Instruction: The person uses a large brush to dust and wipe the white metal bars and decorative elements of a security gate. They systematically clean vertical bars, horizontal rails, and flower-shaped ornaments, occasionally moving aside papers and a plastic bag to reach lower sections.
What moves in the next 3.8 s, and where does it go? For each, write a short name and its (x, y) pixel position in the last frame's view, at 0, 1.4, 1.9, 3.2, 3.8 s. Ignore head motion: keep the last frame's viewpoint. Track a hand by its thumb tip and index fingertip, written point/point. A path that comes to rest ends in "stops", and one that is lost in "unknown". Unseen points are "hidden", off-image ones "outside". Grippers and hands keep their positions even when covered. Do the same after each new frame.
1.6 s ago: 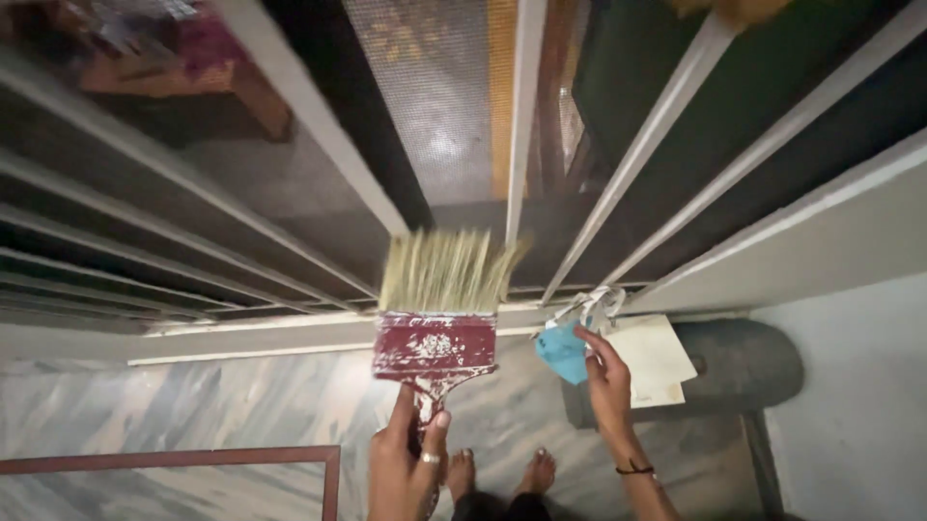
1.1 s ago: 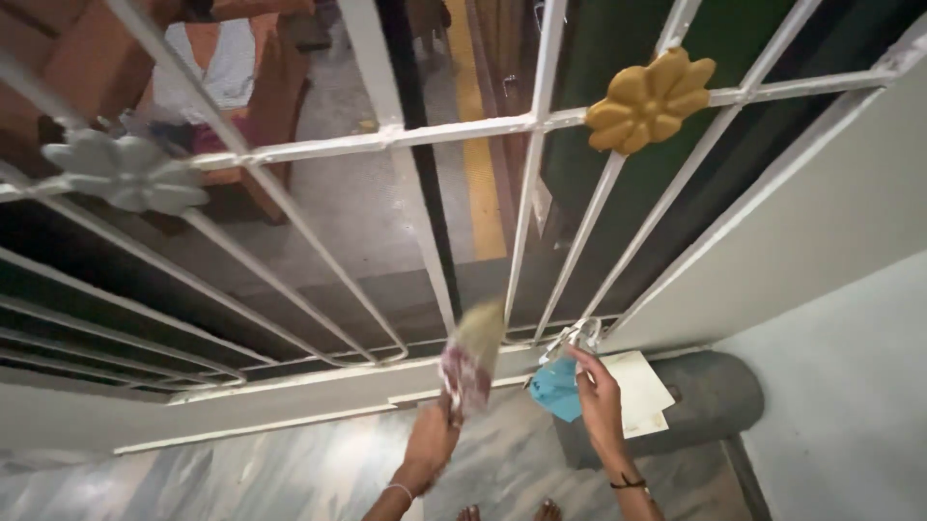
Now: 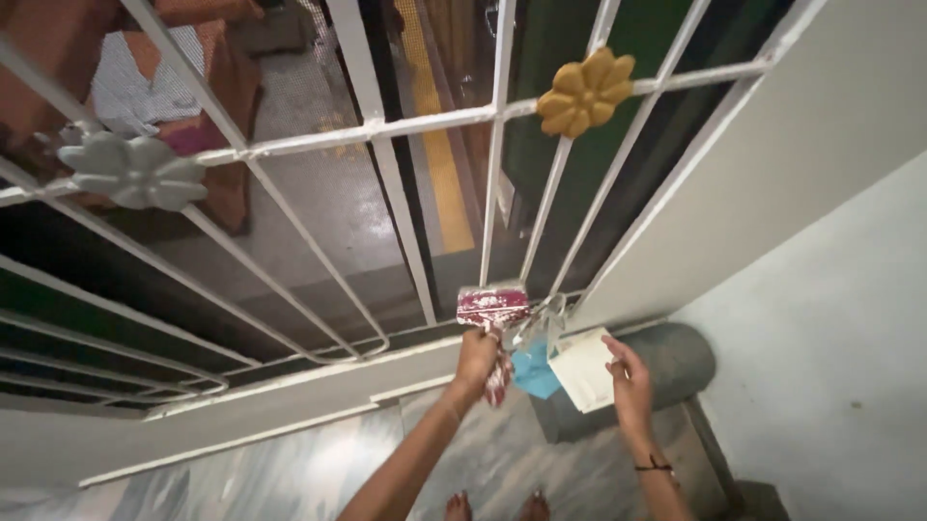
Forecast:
wide paintbrush with red handle: (492, 313) (508, 250) (510, 314) (435, 251) (460, 293)
left hand: (496, 343)/(498, 344) (496, 301)/(478, 261) (483, 346)/(486, 322) (416, 301)/(400, 276) (439, 332)/(431, 313)
right hand: (612, 360)/(607, 343) (615, 360)/(604, 340) (595, 371)/(585, 353) (563, 334)/(554, 314) (566, 352)/(556, 334)

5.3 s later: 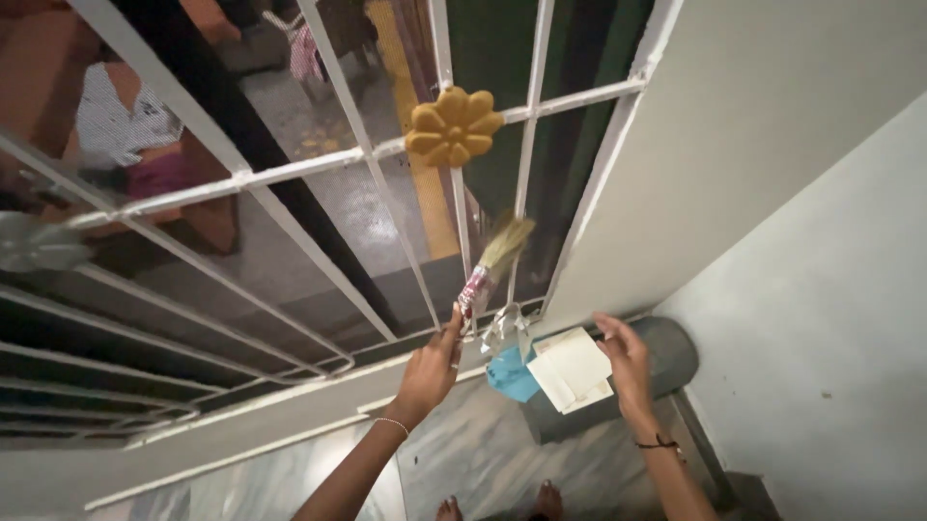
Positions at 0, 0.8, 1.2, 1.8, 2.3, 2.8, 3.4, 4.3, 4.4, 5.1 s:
wide paintbrush with red handle: (478, 285) (503, 267) (495, 313) (511, 318) (425, 278) (426, 333) (389, 379) (376, 375) stops
bundle of crumpled paper receipts: (505, 329) (505, 329) (505, 329) (505, 329) (505, 329) (505, 329) (505, 329) (487, 300) stops
left hand: (458, 349)/(454, 306) (487, 348)/(489, 300) (493, 362)/(492, 329) (503, 382)/(503, 342) (440, 339)/(425, 309) (417, 396)/(415, 361) (387, 439)/(379, 404) (365, 430)/(359, 396) stops
right hand: (608, 330)/(599, 317) (597, 344)/(587, 331) (600, 354)/(592, 339) (604, 355)/(594, 340) (598, 362)/(586, 344) (591, 373)/(580, 356) (477, 323)/(511, 295) (481, 309)/(486, 298) (478, 307)/(481, 304) (488, 311)/(478, 311)

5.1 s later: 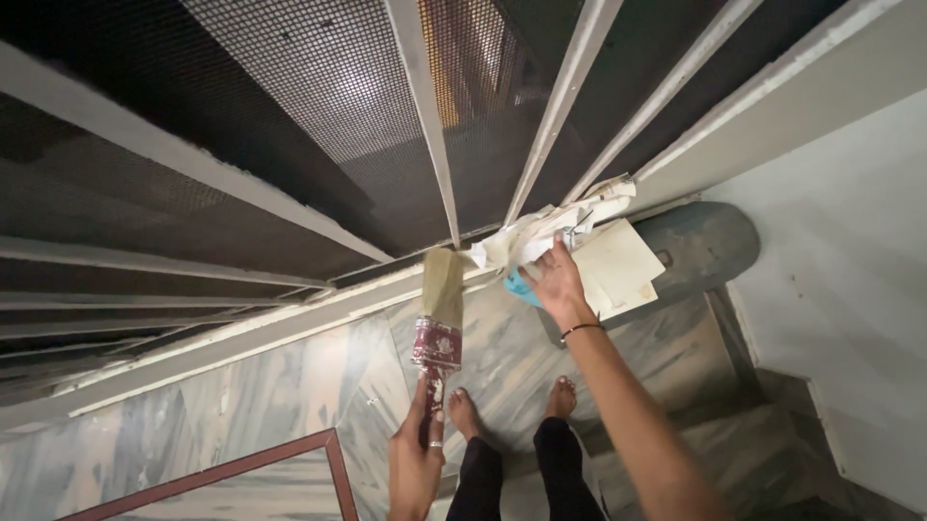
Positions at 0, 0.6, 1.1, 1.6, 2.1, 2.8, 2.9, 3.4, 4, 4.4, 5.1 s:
bundle of crumpled paper receipts: (553, 229) (543, 242) (557, 253) (541, 244) (539, 235) (541, 232) (541, 232) (541, 232) (541, 232) (542, 236) (523, 242)
right hand: (559, 241)/(543, 238) (556, 250)/(538, 249) (558, 257)/(539, 256) (583, 255)/(568, 261) (598, 247)/(579, 260) (608, 269)/(605, 271) (616, 269)/(614, 269) (619, 251)/(626, 247) (563, 255)/(577, 245) (576, 232)/(581, 205) (576, 228)/(553, 225)

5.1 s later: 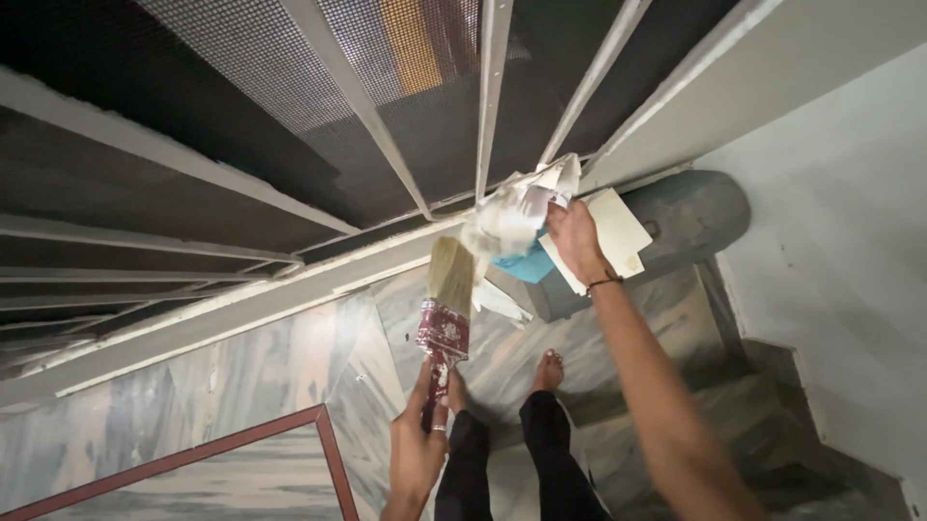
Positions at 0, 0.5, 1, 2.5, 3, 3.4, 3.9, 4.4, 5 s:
wide paintbrush with red handle: (445, 329) (431, 329) (422, 333) (445, 297) (420, 297) (548, 289) (491, 304) (517, 267) (533, 298)
bundle of crumpled paper receipts: (521, 211) (519, 212) (539, 210) (597, 222) (583, 226) (586, 234) (567, 235) (578, 242) (576, 235)
left hand: (440, 405)/(426, 358) (435, 403)/(416, 359) (430, 400)/(409, 360) (489, 325)/(453, 316) (459, 329)/(433, 319) (561, 356)/(532, 317) (532, 357)/(499, 329) (543, 313)/(517, 282) (559, 349)/(536, 316)
right hand: (573, 199)/(549, 196) (560, 202)/(524, 192) (584, 187)/(549, 180) (640, 163)/(592, 178) (624, 175)/(589, 181) (603, 171)/(594, 183) (618, 171)/(613, 184) (621, 172)/(611, 177) (614, 171)/(593, 175)

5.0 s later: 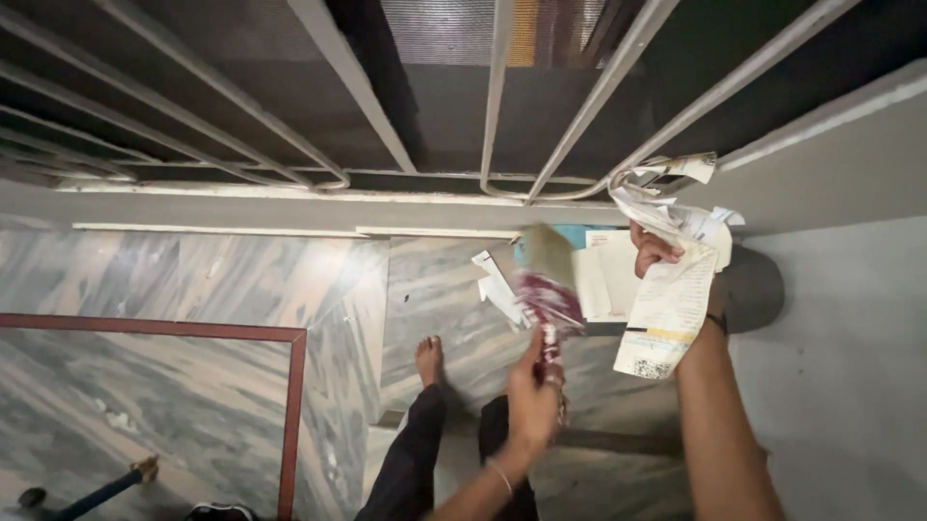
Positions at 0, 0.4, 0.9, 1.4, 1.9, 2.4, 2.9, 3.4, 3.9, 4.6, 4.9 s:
wide paintbrush with red handle: (549, 302) (532, 272) (511, 304) (551, 276) (553, 257) (514, 256) (579, 296) (478, 244) (439, 263) (532, 258) (618, 265)
bundle of crumpled paper receipts: (678, 246) (675, 239) (679, 251) (679, 248) (683, 244) (680, 240) (681, 238) (677, 234) (677, 223) (686, 228) (685, 226)
left hand: (556, 359)/(544, 320) (525, 325)/(522, 283) (512, 357)/(503, 326) (540, 334)/(533, 300) (536, 298)/(546, 296) (517, 289)/(519, 270) (549, 365)/(550, 319) (487, 310)/(491, 296) (462, 318)/(444, 292) (566, 292)/(549, 274) (599, 309)/(595, 274)
right hand: (679, 211)/(658, 207) (689, 211)/(677, 210) (692, 210)/(681, 212) (689, 209)/(681, 213) (688, 216)/(680, 217) (694, 210)/(684, 207) (688, 200)/(683, 206) (694, 202)/(681, 206) (697, 191)/(679, 190) (688, 188)/(680, 196) (691, 190)/(681, 199)

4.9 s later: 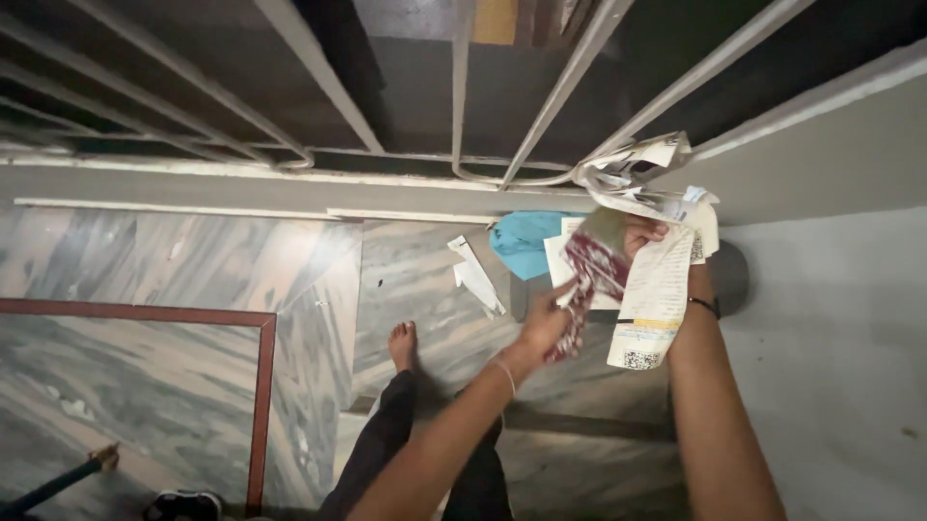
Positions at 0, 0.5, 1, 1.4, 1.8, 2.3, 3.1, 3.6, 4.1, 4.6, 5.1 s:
wide paintbrush with red handle: (594, 265) (454, 258) (440, 265) (326, 258) (513, 281) (509, 258) (495, 240) (507, 272) (601, 252) (530, 271) (380, 256)
bundle of crumpled paper receipts: (662, 227) (661, 234) (676, 240) (677, 244) (671, 238) (675, 229) (665, 235) (663, 226) (660, 236) (636, 231) (586, 229)
left hand: (575, 309)/(571, 273) (444, 289)/(448, 286) (442, 309)/(435, 282) (365, 276)/(355, 271) (474, 344)/(490, 307) (502, 316)/(506, 309) (509, 287)/(495, 261) (528, 319)/(509, 295) (588, 299)/(588, 278) (516, 333)/(508, 292) (382, 297)/(402, 311)
right hand: (669, 192)/(659, 200) (661, 206)/(653, 210) (678, 210)/(675, 215) (679, 218)/(675, 222) (679, 209)/(674, 213) (681, 204)/(675, 207) (682, 209)/(672, 208) (680, 203)/(662, 199) (695, 208)/(663, 201) (669, 236)/(641, 229) (628, 247)/(626, 231)

